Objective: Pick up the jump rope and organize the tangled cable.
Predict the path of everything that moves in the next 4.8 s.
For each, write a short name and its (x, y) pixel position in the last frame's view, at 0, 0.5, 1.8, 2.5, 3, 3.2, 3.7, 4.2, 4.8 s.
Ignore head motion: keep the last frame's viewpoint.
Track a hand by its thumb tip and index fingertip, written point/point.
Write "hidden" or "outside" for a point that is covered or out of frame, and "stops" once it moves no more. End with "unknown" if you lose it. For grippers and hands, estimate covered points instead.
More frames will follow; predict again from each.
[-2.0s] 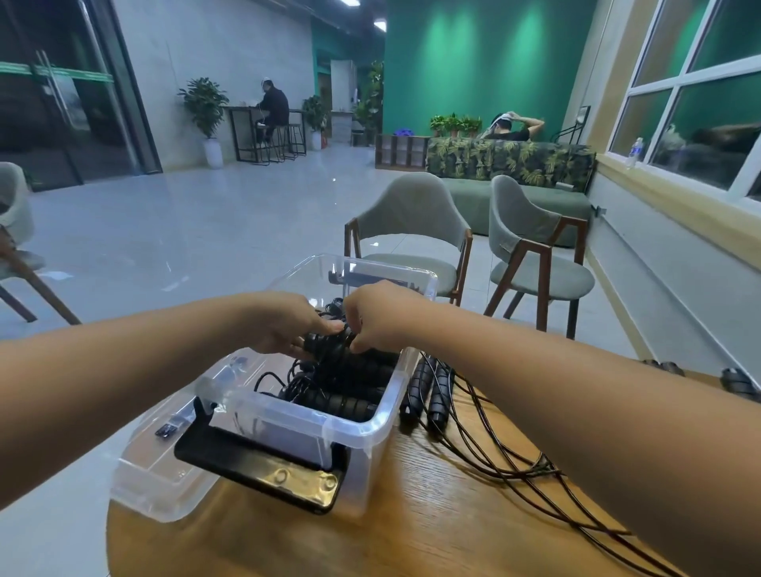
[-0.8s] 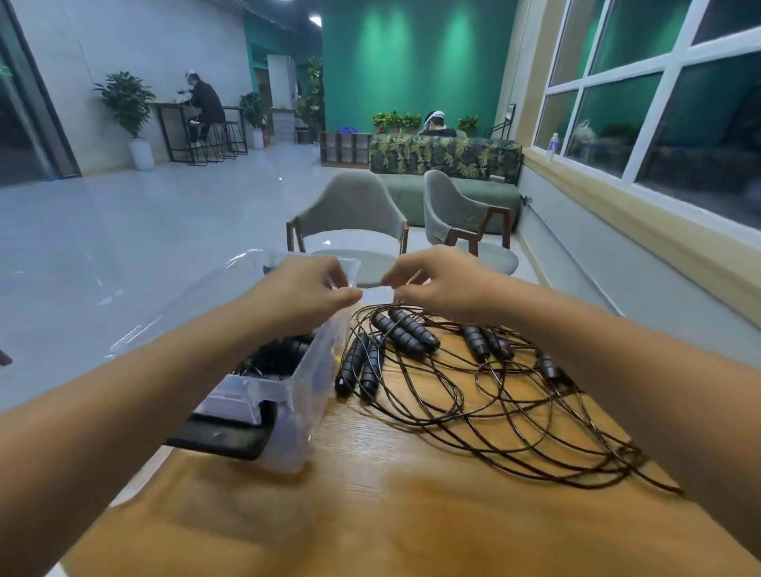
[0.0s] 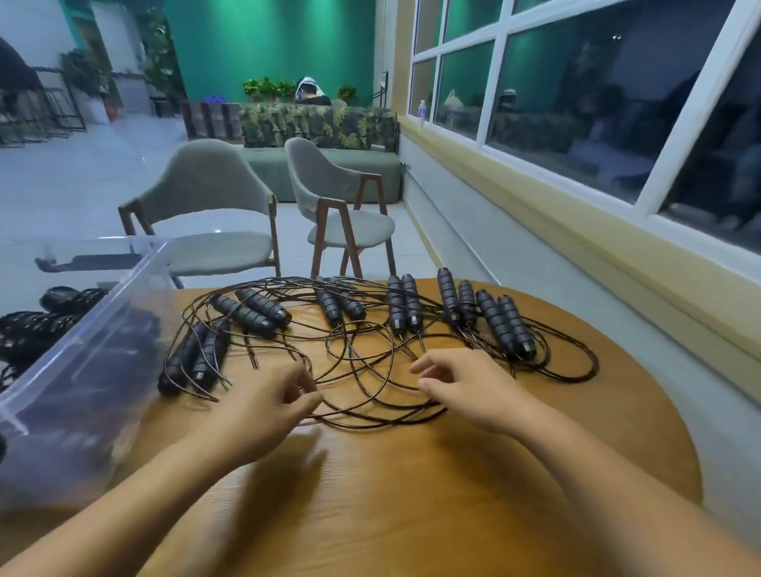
black jump rope with foam handles: (505, 324) (505, 319) (344, 383) (322, 382) (370, 447) (387, 447) (395, 542) (381, 521) (370, 468)
left hand: (324, 393)/(315, 394) (342, 408)/(333, 409) (351, 431)/(349, 344) (349, 406)/(316, 399) (411, 472)/(382, 447) (334, 381)/(333, 398) (317, 409)/(347, 404) (301, 363)/(291, 403) (282, 361)/(288, 392)
right hand: (420, 378)/(410, 368) (489, 329)/(518, 321) (364, 419)/(351, 353) (372, 392)/(347, 411) (369, 395)/(347, 395) (372, 384)/(350, 402) (382, 447)/(322, 495) (377, 401)/(317, 463) (378, 385)/(304, 423)

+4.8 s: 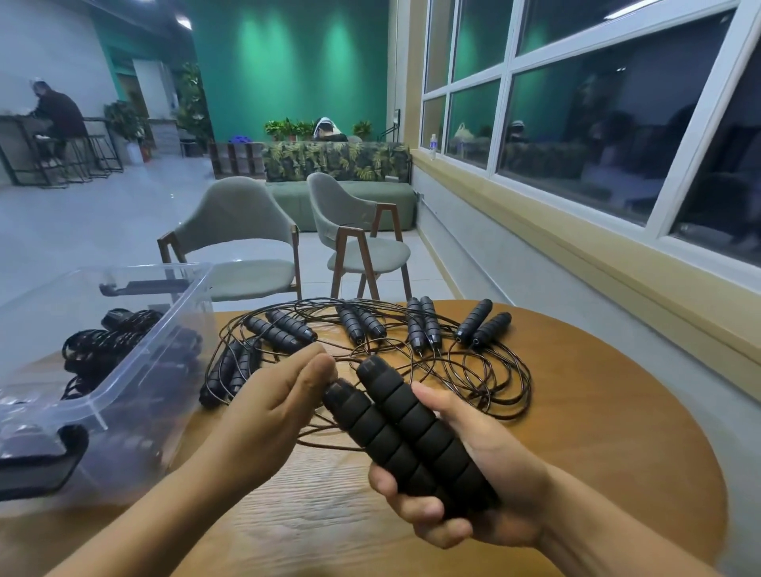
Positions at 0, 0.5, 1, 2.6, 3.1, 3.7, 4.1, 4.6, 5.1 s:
black jump rope with foam handles: (408, 438) (392, 413) (389, 391) (410, 390) (430, 362) (383, 496) (390, 451) (423, 368) (406, 374)
left hand: (326, 363)/(327, 393) (329, 365)/(350, 405) (364, 412)/(363, 436) (366, 395)/(371, 416) (380, 390)/(389, 407) (394, 478)/(359, 458) (383, 433)/(364, 446) (381, 399)/(378, 423) (380, 411)/(375, 404)
right hand: (407, 386)/(341, 421) (401, 382)/(356, 388) (377, 423)/(376, 353) (414, 371)/(379, 356) (427, 355)/(425, 318) (380, 492)/(353, 473) (398, 432)/(367, 430) (434, 346)/(396, 348) (397, 381)/(414, 361)

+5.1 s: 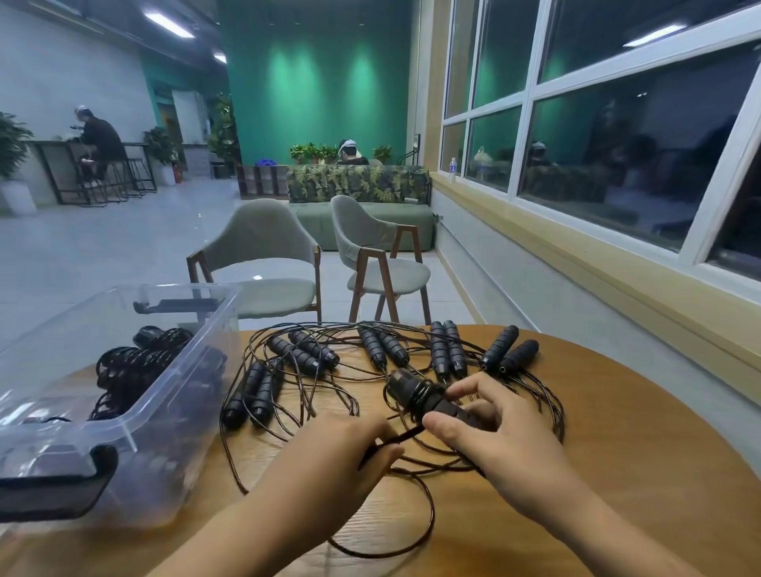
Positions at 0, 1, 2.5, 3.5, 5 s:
black jump rope with foam handles: (438, 407) (447, 542) (451, 398) (453, 537) (474, 388)
left hand: (410, 446)/(404, 437) (424, 492)/(395, 487) (403, 454)/(396, 459) (370, 475)/(379, 462) (429, 461)/(418, 459)
right hand: (429, 414)/(445, 393) (458, 534)/(442, 522) (439, 408)/(449, 353) (451, 536)/(421, 493) (493, 363)/(449, 359)

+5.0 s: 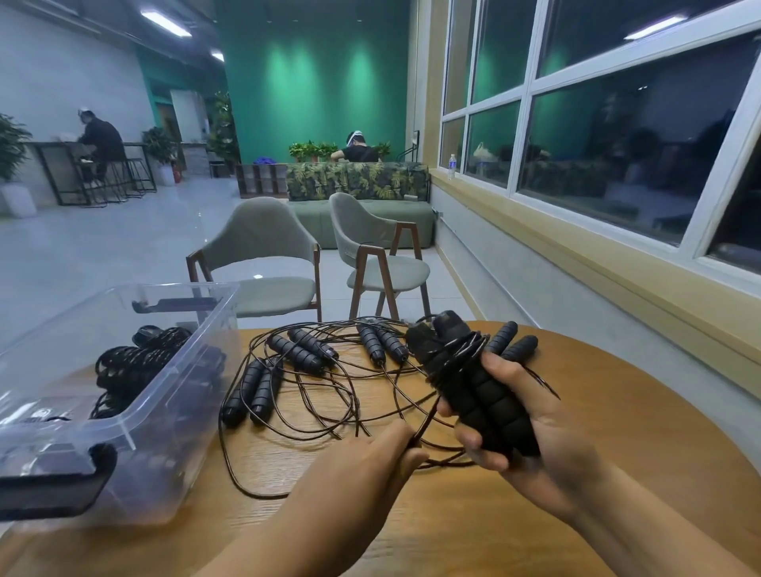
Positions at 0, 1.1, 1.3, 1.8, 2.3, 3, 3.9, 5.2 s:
black jump rope with foam handles: (470, 383) (426, 459) (401, 493) (407, 502) (443, 407) (426, 415) (396, 468) (401, 405)
left hand: (426, 457)/(415, 454) (410, 477)/(403, 462) (401, 467)/(393, 452) (393, 443)/(401, 445) (418, 469)/(424, 451) (419, 475)/(409, 461) (357, 468)/(359, 459) (421, 427)/(414, 449)
right hand: (487, 358)/(445, 355) (406, 455)/(398, 425) (404, 449)/(385, 464) (428, 524)/(385, 490) (471, 416)/(412, 411) (437, 423)/(444, 425) (442, 467)/(421, 462) (415, 443)/(417, 412)

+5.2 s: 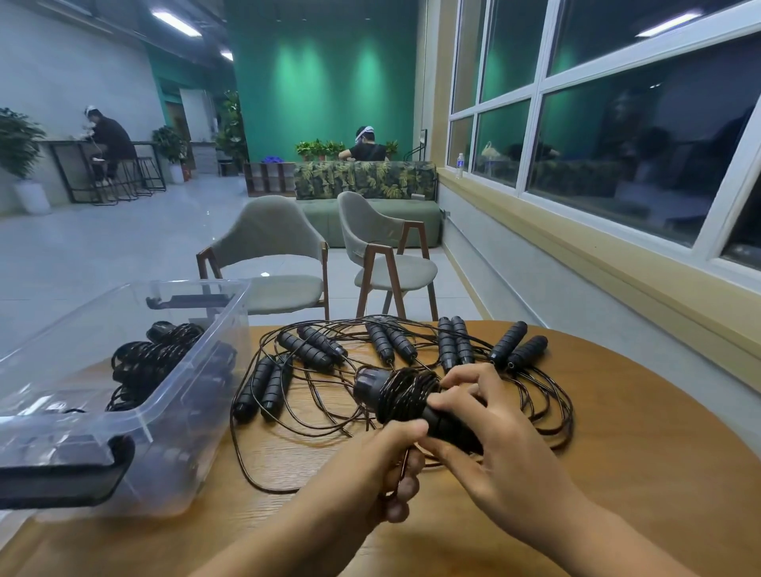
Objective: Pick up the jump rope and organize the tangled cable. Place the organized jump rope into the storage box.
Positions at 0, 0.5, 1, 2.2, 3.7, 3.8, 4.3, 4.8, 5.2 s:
black jump rope with foam handles: (413, 402) (377, 403) (406, 409) (359, 380) (125, 376) (124, 382) (131, 399) stops
left hand: (433, 425)/(426, 447) (386, 386)/(412, 407) (403, 403)/(409, 420) (350, 356)/(361, 366) (114, 340)/(100, 370) (113, 338)/(105, 369) (115, 401)/(127, 373) (99, 419)/(129, 373) (106, 389)/(116, 361)
right hand: (427, 441)/(429, 410) (407, 451)/(396, 408) (444, 393)/(397, 413) (382, 408)/(383, 348) (139, 396)/(155, 366) (137, 405)/(150, 372) (153, 413)/(146, 384) (150, 415)/(137, 387) (147, 373)/(163, 364)

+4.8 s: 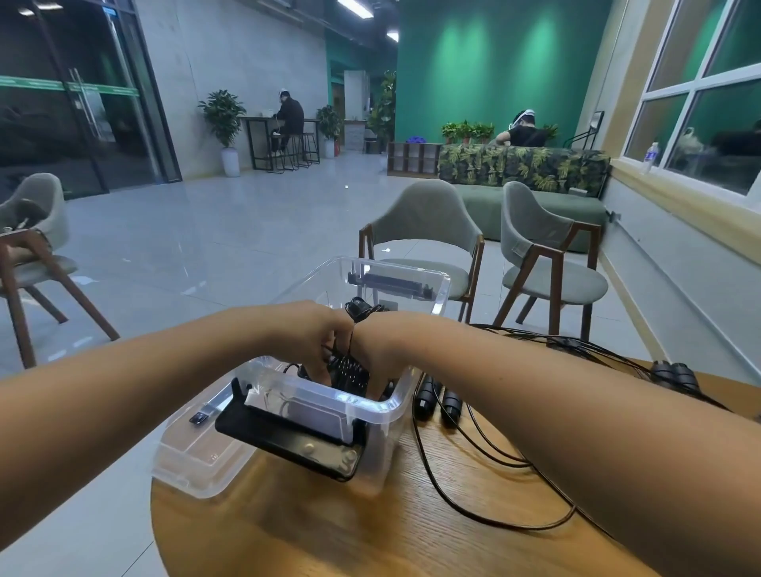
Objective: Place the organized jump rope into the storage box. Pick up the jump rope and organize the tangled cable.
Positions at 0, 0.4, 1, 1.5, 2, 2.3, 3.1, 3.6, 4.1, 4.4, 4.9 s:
black jump rope with foam handles: (673, 376) (673, 376) (673, 376) (673, 376) (673, 376) outside outside outside outside outside outside
left hand: (323, 386)/(344, 348) (337, 363)/(342, 336) (538, 347)/(525, 338) (741, 458)/(721, 440) outside/(744, 444) outside outside outside (702, 554)/(700, 557) (715, 561)/(703, 558) outside/(731, 497)
right hand: (363, 396)/(349, 363) (368, 356)/(378, 348) (564, 383)/(554, 370) outside outside outside outside outside outside/(751, 574) outside outside

